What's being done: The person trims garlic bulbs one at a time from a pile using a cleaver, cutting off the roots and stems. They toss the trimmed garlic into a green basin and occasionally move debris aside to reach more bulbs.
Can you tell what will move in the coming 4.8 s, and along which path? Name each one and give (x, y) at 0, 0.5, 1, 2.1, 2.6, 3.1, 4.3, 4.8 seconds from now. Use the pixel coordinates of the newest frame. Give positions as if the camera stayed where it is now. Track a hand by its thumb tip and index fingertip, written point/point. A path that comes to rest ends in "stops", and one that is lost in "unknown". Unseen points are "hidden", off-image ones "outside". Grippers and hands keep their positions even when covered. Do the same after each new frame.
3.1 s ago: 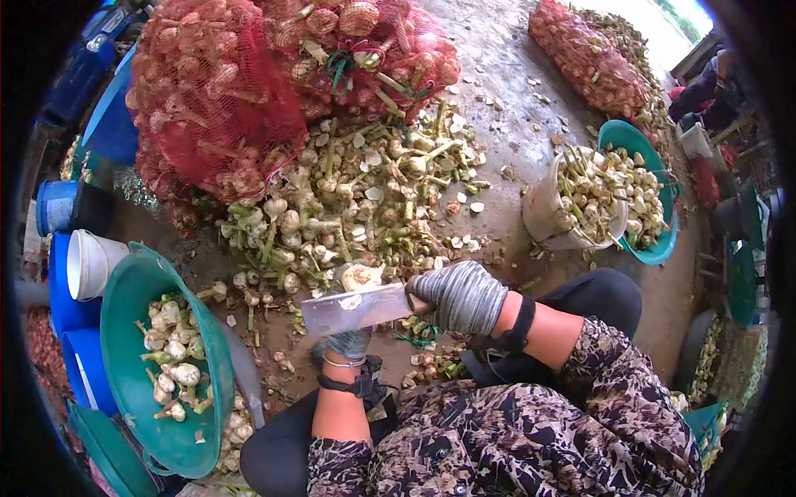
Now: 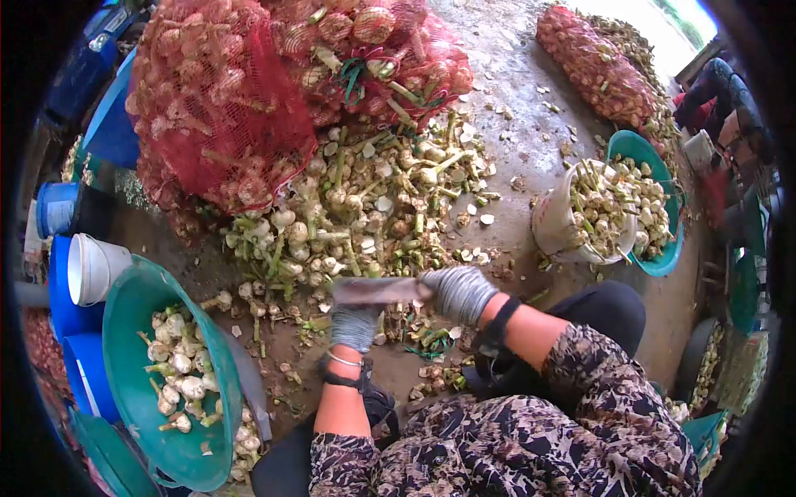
steel cleaver: (377, 291) (413, 213) (389, 275) (372, 336) (377, 334) (419, 234) (485, 178) (484, 190)
garlic bulb: hidden (388, 307) (381, 304) (367, 302) (371, 298) (223, 353) hidden hidden
small garlic bulb with long stem: hidden hidden hidden hidden hidden hidden (340, 255) (533, 209)
left hand: (377, 295)/(371, 290) (405, 311)/(382, 277) (397, 313)/(377, 279) (391, 316)/(377, 294) (389, 312)/(373, 295) (225, 365)/(216, 336) (338, 254)/(343, 247) (532, 203)/(531, 196)
right hand: (429, 296)/(432, 285) (418, 272)/(421, 278) (437, 305)/(441, 291) (435, 323)/(436, 316) (441, 324)/(435, 317) (456, 268)/(461, 261) (464, 234)/(465, 247) (505, 271)/(498, 254)

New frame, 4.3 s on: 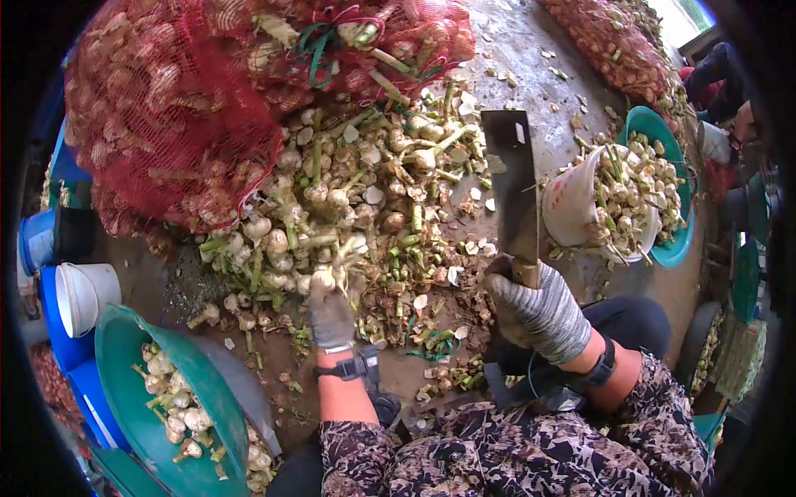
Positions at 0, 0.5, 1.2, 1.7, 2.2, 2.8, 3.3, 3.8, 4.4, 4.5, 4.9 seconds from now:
steel cleaver: (514, 193) (523, 230) (622, 218) (514, 210) (464, 201) (404, 339) (399, 405) (416, 303) (436, 298) (423, 293) (385, 350)
small garlic bulb with long stem: (326, 276) (564, 222) hidden hidden hidden hidden hidden hidden hidden hidden hidden
large white garlic bulb: hidden hidden hidden (240, 259) (330, 260) (397, 377) (399, 359) (389, 386) (396, 401) (389, 387) (405, 391)
left hand: (324, 277)/(329, 262) (567, 219)/(560, 201) (346, 290)/(344, 284) (268, 262)/(233, 259) (348, 301)/(347, 287) (427, 389)/(405, 351) (408, 375)/(397, 344) (432, 394)/(389, 358) (435, 406)/(392, 370) (431, 397)/(384, 359) (410, 389)/(398, 353)
right hand: (487, 277)/(484, 284) (542, 343)/(533, 313) (569, 316)/(556, 305) (485, 306)/(484, 298) (451, 266)/(454, 263) (459, 375)/(460, 352) (467, 384)/(463, 372) (467, 333)/(470, 323) (477, 313)/(479, 298) (457, 335)/(460, 314) (424, 402)/(419, 356)

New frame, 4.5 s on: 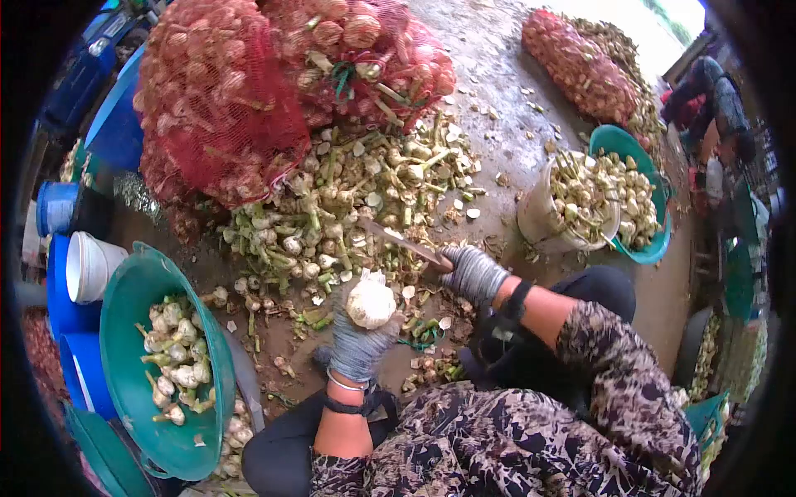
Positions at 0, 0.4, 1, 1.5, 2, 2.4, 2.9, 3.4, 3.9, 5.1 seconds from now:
steel cleaver: (403, 242) (370, 267) (410, 232) (394, 236) (368, 278) (378, 311) (426, 218) (361, 292) (405, 239) (370, 328)
large white garlic bulb: (371, 302) (383, 304) (174, 387) hidden hidden hidden hidden hidden hidden hidden
garlic bulb with thick green stem: hidden hidden (345, 303) (347, 299) (374, 268) (382, 284) (376, 308) (386, 311) (388, 302) (372, 293)
left hand: (405, 314)/(369, 277) (387, 297)/(380, 273) (168, 362)/(163, 339) (355, 300)/(337, 286) (376, 283)/(379, 269) (382, 308)/(374, 287) (410, 320)/(376, 287) (386, 297)/(384, 277) (399, 303)/(397, 291) (383, 314)/(368, 285)
right hand: (428, 275)/(433, 266) (399, 315)/(397, 281) (431, 257)/(438, 253) (424, 266)/(434, 258) (423, 281)/(423, 273) (434, 300)/(429, 291) (447, 249)/(448, 245) (406, 324)/(402, 286) (420, 285)/(428, 264) (435, 310)/(429, 304)

